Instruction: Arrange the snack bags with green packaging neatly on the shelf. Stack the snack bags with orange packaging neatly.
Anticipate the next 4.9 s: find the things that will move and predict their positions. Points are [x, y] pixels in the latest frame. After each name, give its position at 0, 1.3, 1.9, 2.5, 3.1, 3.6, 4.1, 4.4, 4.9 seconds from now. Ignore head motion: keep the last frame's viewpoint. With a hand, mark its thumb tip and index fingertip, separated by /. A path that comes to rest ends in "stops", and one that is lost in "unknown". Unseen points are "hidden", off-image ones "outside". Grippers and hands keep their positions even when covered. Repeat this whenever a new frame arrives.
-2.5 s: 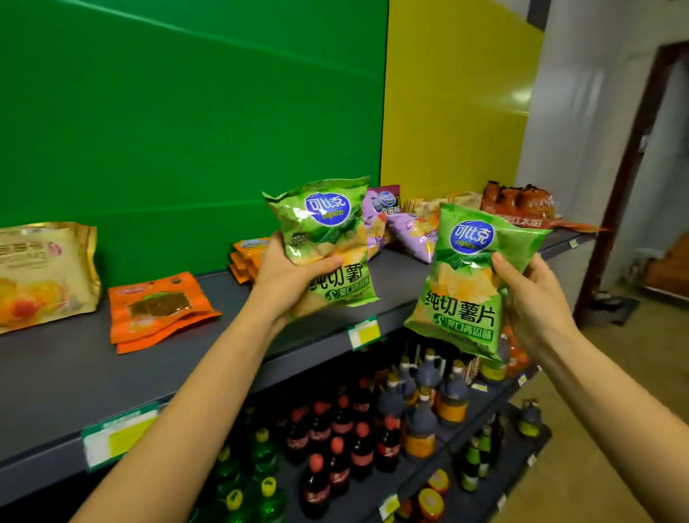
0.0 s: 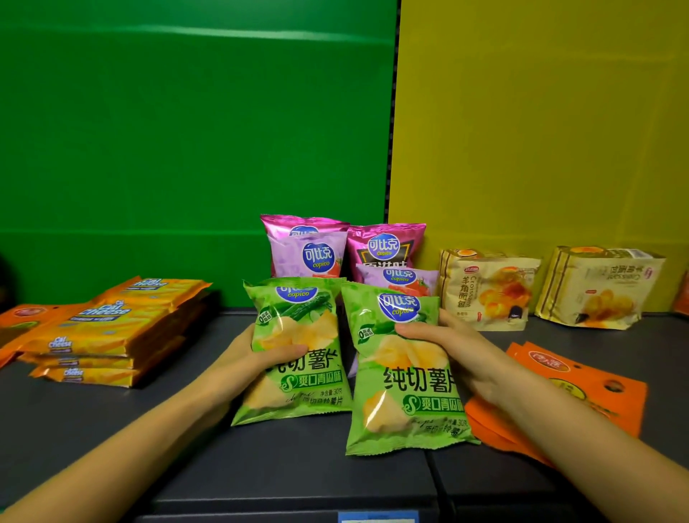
green chip bag: [294, 350] [299, 325] [300, 327] [299, 319] stops
green chip bag: [404, 369] [398, 315] [402, 313] [393, 312] [393, 312] [393, 312] [393, 312] hidden hidden
orange spicy strip packet: [581, 390] [581, 390] [581, 390] [581, 390] [554, 408] outside [617, 314] [430, 308] [79, 313]
orange spicy strip packet: [493, 426] [493, 426] [493, 426] [493, 426] [516, 448] [569, 418] [476, 353] [16, 502] hidden
left hand: [305, 356]/[302, 330] [309, 349]/[295, 299] [303, 352]/[280, 302] [336, 340]/[341, 337] [487, 379]/[473, 375] [541, 384]/[517, 389] [413, 313]/[411, 310] outside unknown
right hand: [393, 333]/[392, 315] [387, 291]/[450, 262] [386, 304]/[430, 271] [542, 314]/[547, 319] [618, 405]/[655, 441] outside [688, 285]/[679, 284] [488, 265]/[488, 270] [89, 274]/[89, 271]

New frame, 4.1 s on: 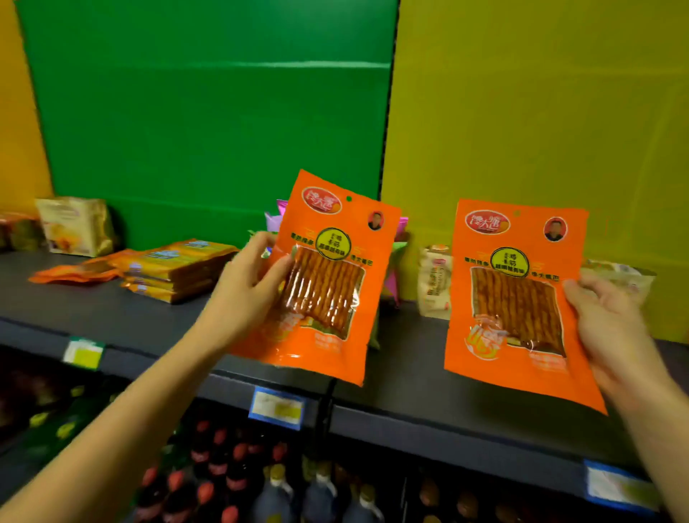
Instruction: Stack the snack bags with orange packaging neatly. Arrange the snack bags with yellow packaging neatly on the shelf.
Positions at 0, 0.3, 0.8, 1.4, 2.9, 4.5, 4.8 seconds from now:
orange spicy strip packet: [519, 302] [341, 270] [113, 242] [123, 207] [105, 264] hidden hidden
orange spicy strip packet: [321, 280] [84, 292] outside [7, 247] [97, 289] hidden hidden
left hand: [295, 254]/[297, 253] [37, 266]/[43, 267] outside outside [70, 243]/[92, 252] unknown
right hand: [564, 278]/[553, 275] [383, 239]/[374, 240] [141, 217]/[143, 217] [137, 188]/[149, 191] [113, 250]/[121, 259] unknown

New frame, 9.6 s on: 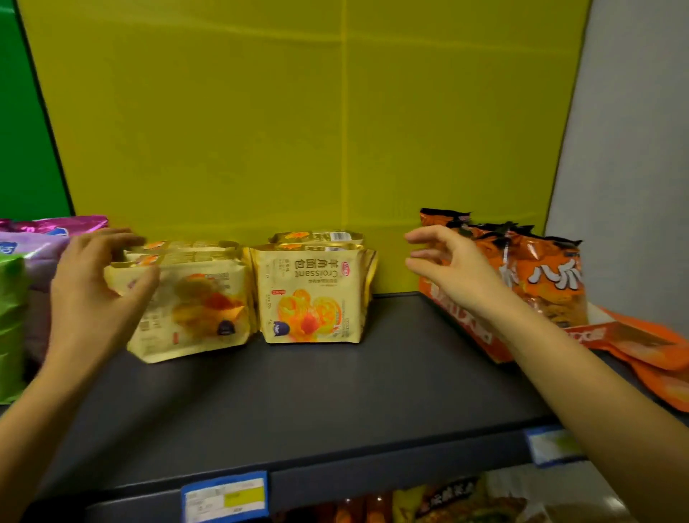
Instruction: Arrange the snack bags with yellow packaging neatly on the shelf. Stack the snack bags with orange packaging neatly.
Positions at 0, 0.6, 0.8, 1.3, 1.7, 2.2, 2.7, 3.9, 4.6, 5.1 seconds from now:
orange spicy strip packet: [635, 340] [635, 340] [631, 332] [653, 322] outside [605, 270] [98, 410] outside outside outside
orange spicy strip packet: [668, 380] [668, 380] [668, 380] outside outside [487, 359] hidden hidden outside outside
left hand: [162, 265]/[159, 237] [611, 365]/[576, 372] [662, 370]/[636, 373] [684, 371]/[661, 383] outside [535, 400]/[451, 369] unknown
right hand: [403, 260]/[401, 235] [683, 316]/[678, 312] [654, 329]/[666, 335] [678, 312]/outside outside [648, 258]/[649, 265] [157, 392]/[156, 405] outside outside outside

